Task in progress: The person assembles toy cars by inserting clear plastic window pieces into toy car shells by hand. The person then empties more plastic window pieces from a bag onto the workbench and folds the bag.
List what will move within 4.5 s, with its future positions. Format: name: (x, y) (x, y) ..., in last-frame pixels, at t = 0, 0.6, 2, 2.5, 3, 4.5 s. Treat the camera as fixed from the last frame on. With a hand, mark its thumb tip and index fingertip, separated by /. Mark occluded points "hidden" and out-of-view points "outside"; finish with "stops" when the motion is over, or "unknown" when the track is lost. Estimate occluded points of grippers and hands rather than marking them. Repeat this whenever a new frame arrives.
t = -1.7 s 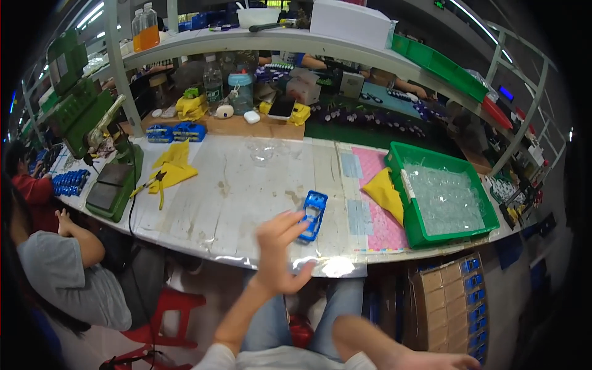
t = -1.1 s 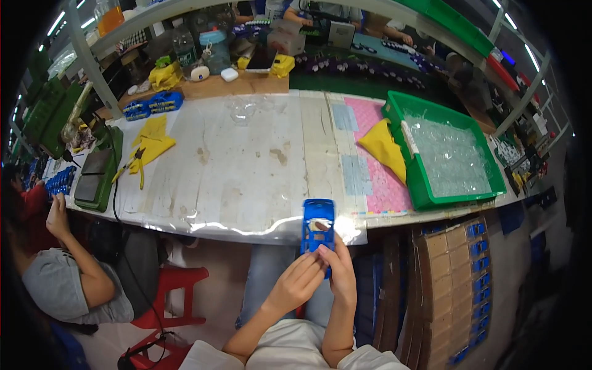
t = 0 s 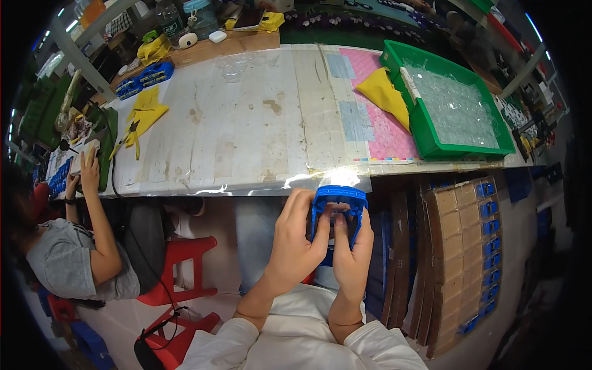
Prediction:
blue toy car shell: (337, 220) (324, 214) (335, 206) (335, 201) (344, 201) (333, 202)
clear plastic window piece: (336, 220) (333, 211) (340, 206) (339, 202) (345, 203) (332, 203)
left hand: (325, 211)/(324, 200) (324, 199)/(319, 196) (339, 214)/(338, 200) (331, 216)/(325, 201) (331, 212)/(323, 208) (332, 208)/(331, 198)

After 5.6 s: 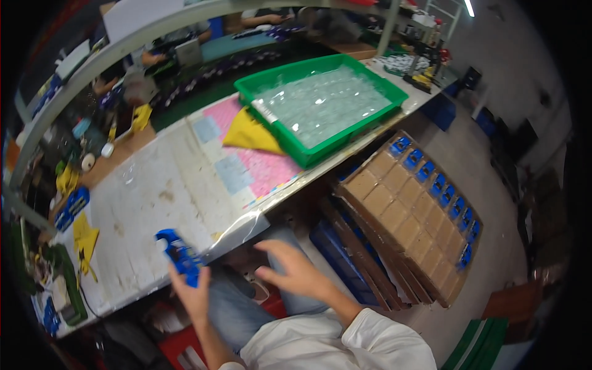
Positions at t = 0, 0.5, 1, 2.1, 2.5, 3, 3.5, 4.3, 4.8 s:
blue toy car shell: (181, 257) (109, 251) (110, 257) stops
blue toy car shell: (465, 256) (465, 256) (465, 256) (446, 214) (247, 207) (243, 226) stops
clear plastic window piece: (182, 256) (110, 252) (110, 257) stops
clear plastic window piece: hidden hidden hidden (133, 179) (127, 189) (179, 243) (203, 260) (213, 262) (205, 257)
left hand: (202, 271)/(171, 257) (120, 254)/(98, 252) (165, 234)/(146, 221) (136, 186)/(129, 180) (129, 191)/(128, 191) (167, 235)/(171, 234) (205, 276)/(202, 270) (215, 279)/(212, 275) (220, 273)/(199, 254)
right hand: (265, 270)/(265, 245) (370, 222)/(375, 217) (442, 233)/(448, 229) (449, 213)/(462, 203) (240, 225)/(256, 192) (239, 256)/(256, 219) (239, 258)/(252, 224) unknown

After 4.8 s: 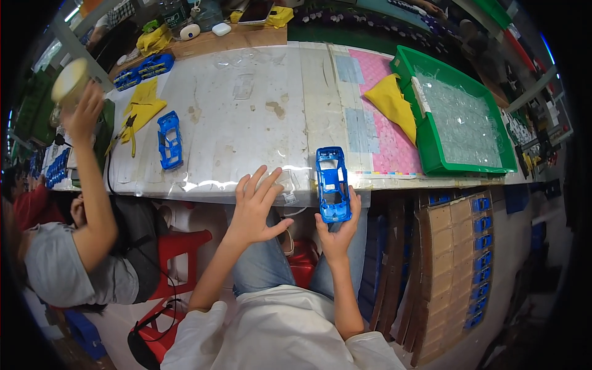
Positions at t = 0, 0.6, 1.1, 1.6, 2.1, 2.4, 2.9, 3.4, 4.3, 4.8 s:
blue toy car shell: (332, 184) (332, 184) (326, 192) (348, 205) (362, 259) (360, 264) (353, 271) (350, 276) (335, 250) (333, 248)
clear plastic window piece: (286, 196) (288, 196) (319, 213) (302, 224) (352, 271) (344, 280) (343, 280) (346, 281) (337, 249) (335, 249)
left hand: (291, 221)/(281, 189) (292, 222)/(289, 199) (310, 233)/(318, 228) (287, 245)/(288, 245) (328, 296)/(339, 298) (323, 309)/(332, 310) (328, 303)/(341, 302) (338, 303)/(341, 280) (334, 236)/(329, 223) (334, 237)/(331, 225)
right hand: (315, 215)/(351, 191) (314, 214)/(351, 191) (307, 219)/(344, 199) (355, 240)/(369, 209) (410, 240)/(354, 225) (408, 241)/(345, 227) (400, 244)/(332, 236) (391, 246)/(335, 232) (343, 246)/(340, 238) (343, 244)/(340, 235)

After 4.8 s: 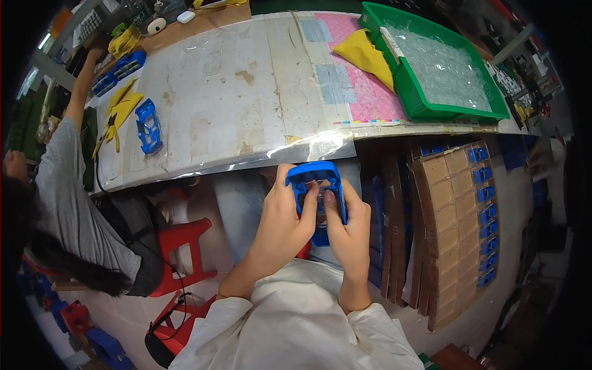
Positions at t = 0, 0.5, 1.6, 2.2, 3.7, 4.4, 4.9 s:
blue toy car shell: (317, 201) (314, 204) (275, 157) (163, 118) stops
blue toy car shell: (485, 194) (485, 194) (485, 194) (485, 194) hidden (368, 184) (316, 134)
clear plastic window piece: (319, 201) (315, 204) (276, 157) hidden (161, 120) stops
clear plastic window piece: (212, 62) (212, 62) hidden hidden (204, 66) (208, 109) (207, 111)
left hand: (316, 188)/(311, 175) (314, 191)/(309, 178) (288, 161)/(262, 131) (172, 115)/(150, 103) (221, 60)/(206, 53) (225, 119)/(221, 111) (216, 134)/(214, 121)
right hand: (328, 194)/(323, 185) (324, 201)/(320, 190) (311, 223)/(329, 183) (476, 209)/(488, 208) (505, 204)/(494, 204) (383, 196)/(354, 150) (302, 153)/(336, 128)

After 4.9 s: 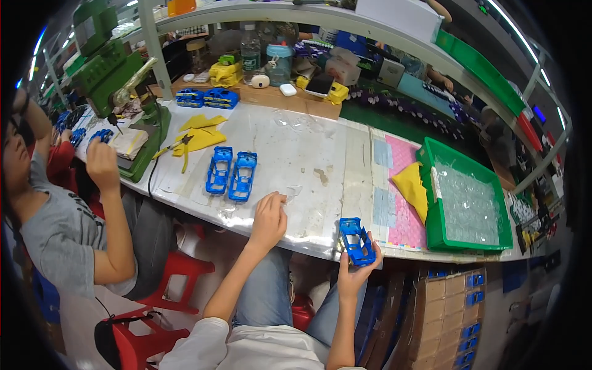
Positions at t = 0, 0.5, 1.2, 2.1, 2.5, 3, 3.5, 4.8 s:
blue toy car shell: (356, 241) (341, 245) (339, 249) (339, 249) (342, 251) (327, 264) (340, 277) (336, 271)
clear plastic window piece: (290, 194) (307, 239) (335, 259) (337, 253) (342, 252) (328, 264) (340, 276) (338, 271)
left hand: (280, 211)/(284, 199) (290, 251)/(300, 245) (323, 281)/(333, 270) (332, 274)/(340, 260) (337, 272)/(343, 256) (326, 252)/(325, 247) (336, 270)/(336, 261) (333, 263)/(331, 260)
right hand: (342, 253)/(374, 243) (319, 268)/(356, 249) (322, 270)/(354, 254) (323, 268)/(352, 255) (325, 271)/(355, 258) (321, 297)/(351, 265) (344, 272)/(345, 271) (338, 280)/(337, 270)

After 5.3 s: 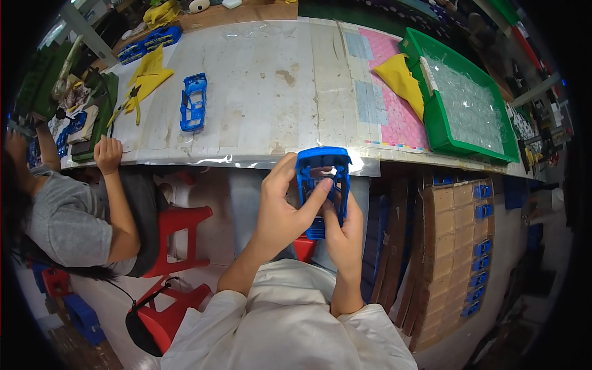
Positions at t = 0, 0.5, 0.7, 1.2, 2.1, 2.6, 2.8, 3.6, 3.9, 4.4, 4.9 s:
blue toy car shell: (323, 191) (319, 194) (319, 193) (328, 195) (324, 184) (212, 145) (146, 113) stops
clear plastic window piece: (323, 190) (320, 192) (320, 191) (328, 193) (323, 182) (210, 143) (146, 112) (150, 115) stops
clear plastic window piece: hidden hidden hidden hidden (240, 30) (240, 30) (240, 30) (283, 33) (338, 90) (348, 117) (341, 117)
brown compartment tray: (458, 257) (458, 257) (458, 257) (458, 257) (458, 257) (458, 257) (458, 257) (458, 257) (458, 257) (446, 250) (435, 268)
left hand: (329, 185)/(323, 171) (322, 177)/(312, 164) (325, 184)/(311, 169) (330, 198)/(322, 164) (270, 177)/(270, 180) (220, 134)/(200, 119) (157, 102)/(135, 102) (292, 42)/(293, 34) (344, 114)/(346, 103) (338, 142)/(347, 133) (304, 146)/(310, 142)
right hand: (327, 200)/(320, 189) (330, 203)/(325, 190) (328, 203)/(324, 189) (330, 202)/(323, 194) (322, 192)/(316, 183) (260, 219)/(294, 168) (276, 212)/(293, 175) (397, 238)/(401, 230) (456, 244)/(459, 241) (467, 220)/(476, 217) (456, 241)/(462, 239)

